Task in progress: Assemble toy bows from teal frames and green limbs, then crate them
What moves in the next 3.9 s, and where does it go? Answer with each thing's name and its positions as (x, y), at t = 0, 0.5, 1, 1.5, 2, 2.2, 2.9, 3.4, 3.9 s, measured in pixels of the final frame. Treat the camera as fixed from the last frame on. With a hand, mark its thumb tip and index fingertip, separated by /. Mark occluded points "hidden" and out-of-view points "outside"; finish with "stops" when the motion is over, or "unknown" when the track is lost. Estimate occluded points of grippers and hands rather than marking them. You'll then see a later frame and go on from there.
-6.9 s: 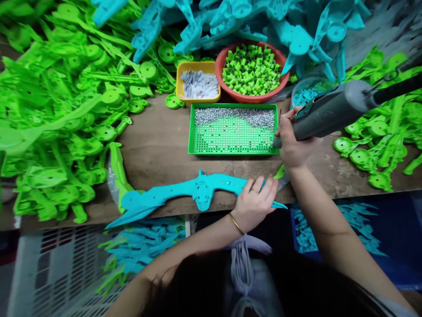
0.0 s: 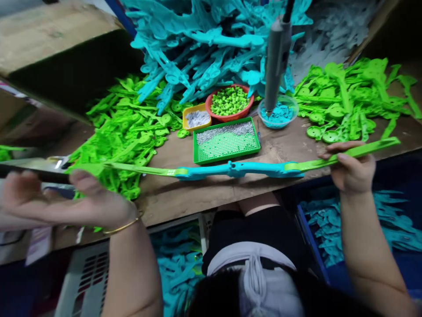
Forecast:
teal toy bow with green limbs: (235, 169) (268, 170) (267, 170) (245, 169) (230, 170) (235, 172) (250, 171) (245, 174) (103, 221)

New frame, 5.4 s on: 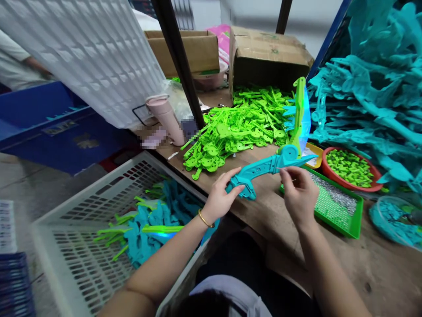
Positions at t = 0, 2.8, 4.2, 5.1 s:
thin wires with red LEDs: hidden hidden outside (288, 211)
left hand: (243, 186)/(241, 170) (261, 259)/(261, 261) outside (281, 213)/(287, 205)

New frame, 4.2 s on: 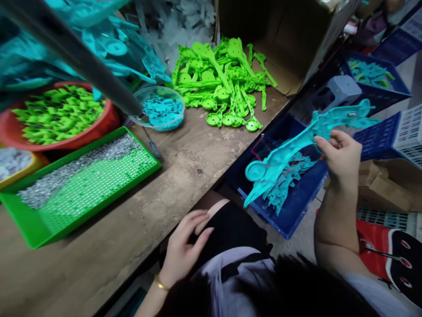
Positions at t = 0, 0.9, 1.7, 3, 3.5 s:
teal bow frame half: (315, 132) (138, 210) (143, 212) (154, 203) (154, 206)
thin wires with red LEDs: (258, 148) outside (108, 276) (151, 257) (144, 266)
left hand: (206, 233)/(209, 219) outside (112, 289)/(57, 289) (134, 205)/(137, 185) outside
right hand: (312, 140)/(321, 140) (165, 199)/(168, 185) (163, 224)/(176, 210) (178, 220)/(176, 215) (169, 219)/(168, 210)

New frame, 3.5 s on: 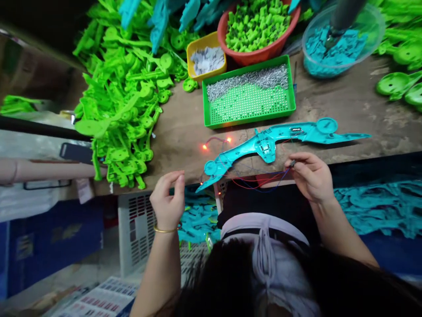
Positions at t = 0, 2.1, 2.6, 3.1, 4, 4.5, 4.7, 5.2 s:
teal bow frame half: (265, 144) (265, 144) (260, 142) (256, 144) (252, 143) (248, 148) stops
thin wires with red LEDs: (257, 182) (262, 147) (316, 171) (324, 172) (263, 168) (256, 147) stops
left hand: (181, 178)/(183, 175) (228, 138)/(228, 119) (249, 148)/(249, 141) (261, 156)/(261, 153) (264, 172)/(260, 173) (239, 154)/(242, 153) (232, 150)/(234, 149) (235, 151)/(238, 151)
right hand: (294, 166)/(293, 157) (263, 153)/(255, 138) unknown

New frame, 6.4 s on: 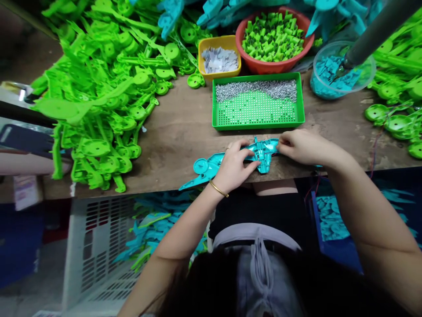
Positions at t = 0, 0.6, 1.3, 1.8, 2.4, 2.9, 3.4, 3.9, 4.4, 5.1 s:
teal bow frame half: (262, 153) (261, 154) (255, 157) (254, 156) (256, 156) (259, 156) (258, 157) (259, 157) (260, 156) (260, 153)
thin wires with red LEDs: (265, 152) (262, 153) (257, 156) (257, 156) (258, 156) (258, 158) (258, 158) (259, 158) (259, 155) (258, 152)
left hand: (259, 163)/(255, 158) (254, 158)/(253, 158) (235, 154)/(236, 156) (231, 152)/(232, 154) (231, 153)/(231, 156) (230, 150)/(230, 152) (230, 153)/(229, 156) (226, 149)/(225, 152) (243, 150)/(242, 150) (186, 153)/(186, 154)
right hand: (279, 146)/(286, 152) (269, 145)/(273, 149) (265, 155)/(269, 159) (270, 160)/(265, 159) (271, 165)/(264, 163) (270, 162)/(268, 163) (268, 166)/(264, 166) (274, 160)/(269, 161) (273, 159)/(268, 157) (291, 149)/(287, 151)

